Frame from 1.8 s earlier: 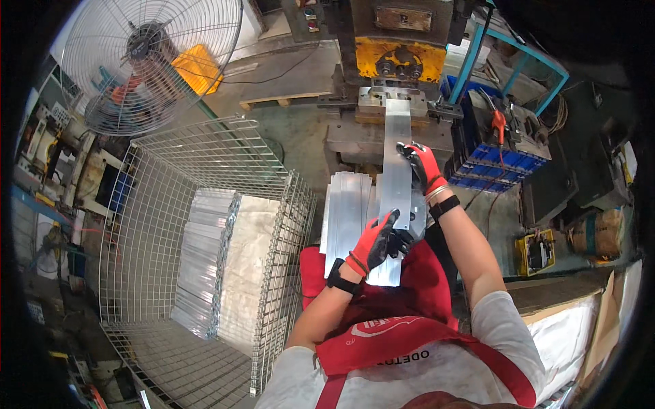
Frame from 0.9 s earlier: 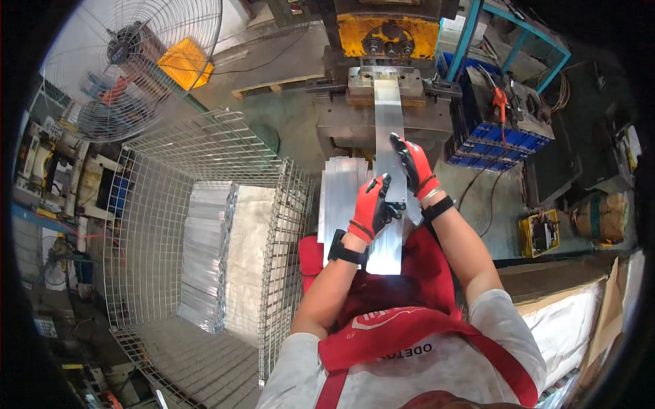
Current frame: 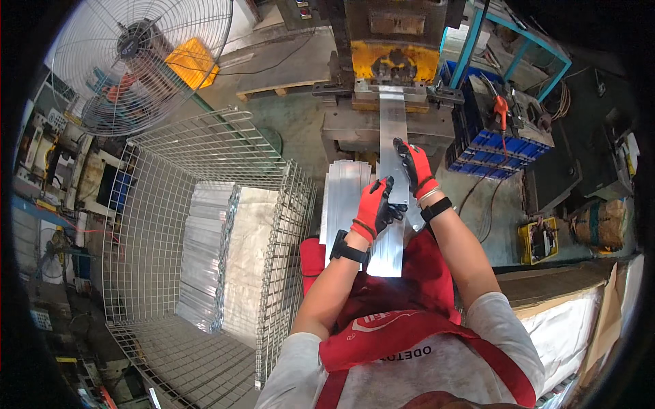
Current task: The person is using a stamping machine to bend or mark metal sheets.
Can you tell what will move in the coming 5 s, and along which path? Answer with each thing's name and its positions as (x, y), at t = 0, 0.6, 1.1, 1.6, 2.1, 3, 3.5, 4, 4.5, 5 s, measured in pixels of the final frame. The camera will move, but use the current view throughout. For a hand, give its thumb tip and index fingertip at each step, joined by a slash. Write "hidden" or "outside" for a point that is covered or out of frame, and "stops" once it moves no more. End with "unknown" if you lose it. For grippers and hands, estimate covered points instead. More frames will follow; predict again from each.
flat silver metal strip: (393, 144) (410, 189) (368, 215) (349, 218) (352, 216) hidden hidden hidden hidden hidden
flat silver metal strip: hidden hidden hidden (388, 218) (381, 213) (408, 167) (394, 144) stops
left hand: (388, 179)/(392, 186) (397, 265)/(401, 240) (381, 261)/(357, 254) (367, 249)/(337, 237) (393, 249)/(374, 233) (397, 219)/(402, 222) (391, 185)/(409, 196) (392, 183)/(402, 191) stops
right hand: (399, 142)/(399, 152) (431, 182)/(424, 184) (406, 210)/(394, 206) (420, 216)/(409, 213) (423, 217)/(416, 214) (412, 173)/(403, 169) (401, 139)/(391, 136) (398, 143)/(393, 151) stops

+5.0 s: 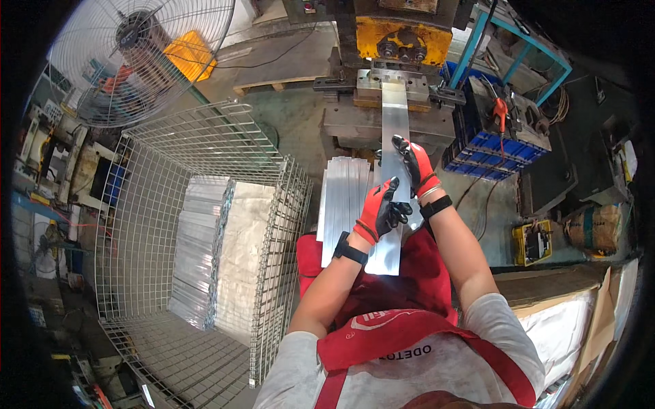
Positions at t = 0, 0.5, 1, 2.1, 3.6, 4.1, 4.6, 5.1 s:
flat silver metal strip: (395, 142) (387, 166) (398, 181) (393, 142) (395, 142) (395, 143) (397, 144) (399, 211)
left hand: (391, 180)/(404, 187) (368, 225)/(365, 223) (332, 207)/(321, 192) (392, 185)/(408, 196) (394, 179)/(402, 183) (395, 181)/(404, 185) (396, 181)/(405, 184) (390, 250)/(389, 241)
right hand: (399, 141)/(395, 149) (410, 172)/(427, 139) (411, 191)/(413, 182) (406, 135)/(405, 140) (400, 141)/(403, 152) (401, 142)/(404, 153) (403, 141)/(402, 151) (415, 203)/(408, 204)

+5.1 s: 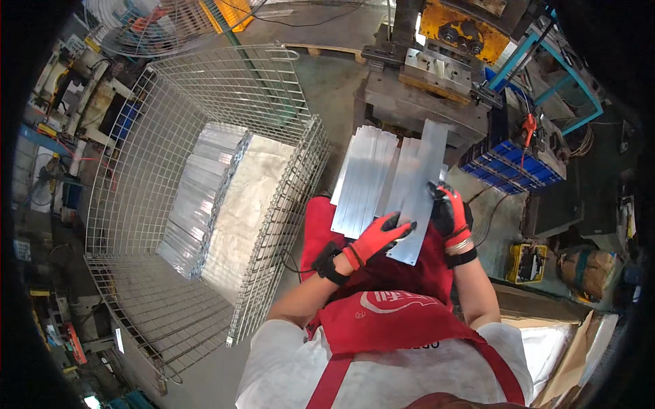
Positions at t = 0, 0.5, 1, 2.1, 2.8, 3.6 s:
flat silver metal strip: (421, 191) (369, 185) (370, 186) hidden hidden hidden
flat silver metal strip: hidden (405, 194) (404, 194) (436, 136) (431, 123) (430, 124)
left hand: (405, 227)/(405, 219) (365, 205)/(357, 211) (363, 208)/(349, 206) (417, 185)/(424, 189) (424, 157)/(426, 162) (424, 153)/(424, 160)
right hand: (437, 187)/(430, 187) (422, 197)/(418, 190) (404, 206)/(422, 201) (444, 137)/(449, 149) (440, 128)/(432, 132) (435, 126)/(434, 140)

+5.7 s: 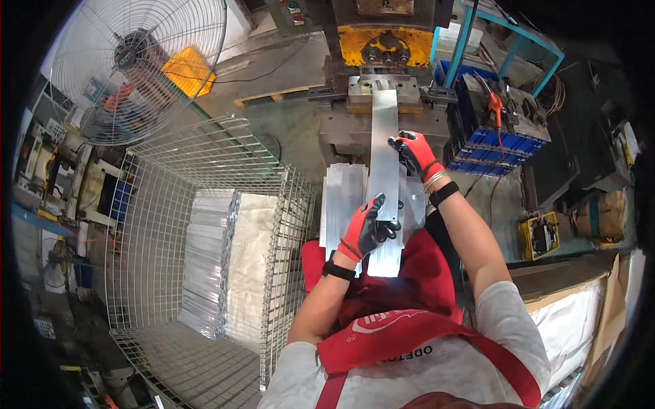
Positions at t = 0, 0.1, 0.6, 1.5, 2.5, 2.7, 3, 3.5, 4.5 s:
flat silver metal strip: (385, 154) (385, 149) (385, 148) (387, 145) (388, 146) (389, 146) (398, 161) (385, 209) (356, 217)
left hand: (377, 197)/(390, 199) (379, 190)/(392, 191) (382, 189)/(391, 192) (387, 180)/(394, 184) (387, 180)/(396, 184) (388, 179)/(397, 183) (390, 203)/(400, 202) (389, 259)/(384, 254) (398, 253)/(371, 227)
right hand: (391, 138)/(401, 146) (393, 133)/(401, 141) (387, 147)/(390, 161) (389, 142)/(384, 145) (391, 144)/(386, 147) (392, 142)/(384, 144) (412, 146)/(405, 142) (401, 203)/(388, 199) (401, 217)/(411, 212)

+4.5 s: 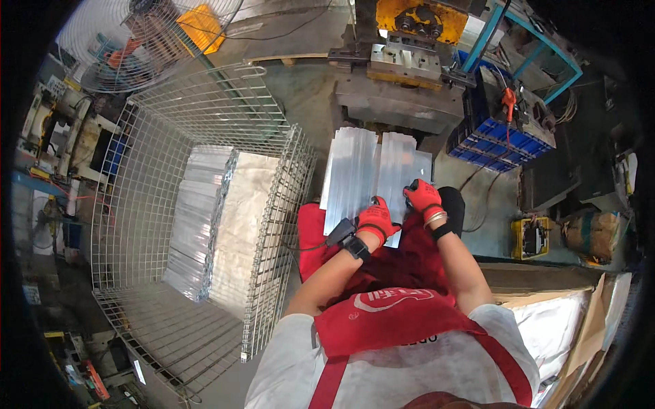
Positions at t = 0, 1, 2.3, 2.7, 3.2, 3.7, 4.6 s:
flat silver metal strip: (392, 187) (415, 138) (404, 115) (405, 115) (406, 115) (422, 133) (410, 123)
left hand: (398, 226)/(373, 196) (405, 198)/(413, 197) (404, 148)/(409, 156) (404, 147)/(409, 155) (402, 149)/(409, 156) (409, 187)/(415, 194) (392, 173)/(402, 170)
right hand: (404, 190)/(415, 188) (421, 138)/(413, 130) (408, 114)/(401, 115) (408, 115)/(402, 119) (408, 117)/(402, 119) (438, 138)/(454, 106) (413, 106)/(416, 114)

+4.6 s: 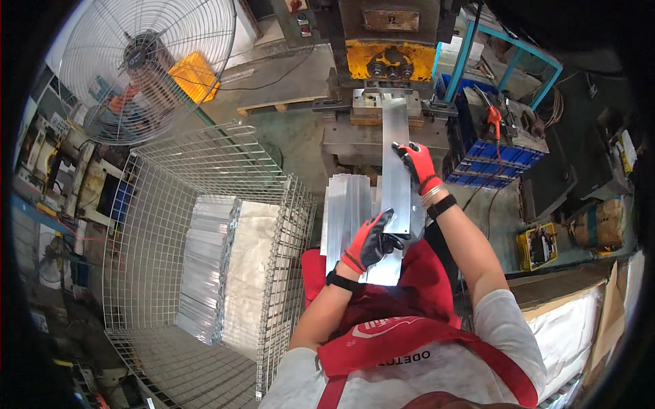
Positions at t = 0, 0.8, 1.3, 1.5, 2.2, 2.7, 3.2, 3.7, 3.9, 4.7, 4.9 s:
flat silver metal strip: (396, 164) (390, 156) (390, 156) (390, 156) (394, 156) (401, 223) (348, 230) (353, 228) (353, 228) hidden hidden
flat silver metal strip: hidden hidden hidden hidden hidden hidden (388, 228) (390, 227) (400, 223) (403, 178) (395, 170)
left hand: (383, 216)/(393, 211) (388, 190)/(403, 200) (387, 189)/(403, 202) (388, 190)/(402, 203) (390, 197)/(402, 204) (389, 266)/(398, 257) (357, 246)/(347, 251) (358, 248)/(341, 243) (383, 255)/(363, 239) (407, 235)/(374, 204) (389, 221)/(388, 210)
right hand: (398, 146)/(401, 153) (395, 152)/(388, 151) (394, 153)/(388, 152) (393, 153)/(388, 155) (399, 156)/(394, 157) (415, 211)/(411, 213) (402, 221)/(408, 211) (396, 227)/(408, 220) (395, 220)/(404, 223) (403, 178)/(403, 178) (402, 163)/(398, 163)

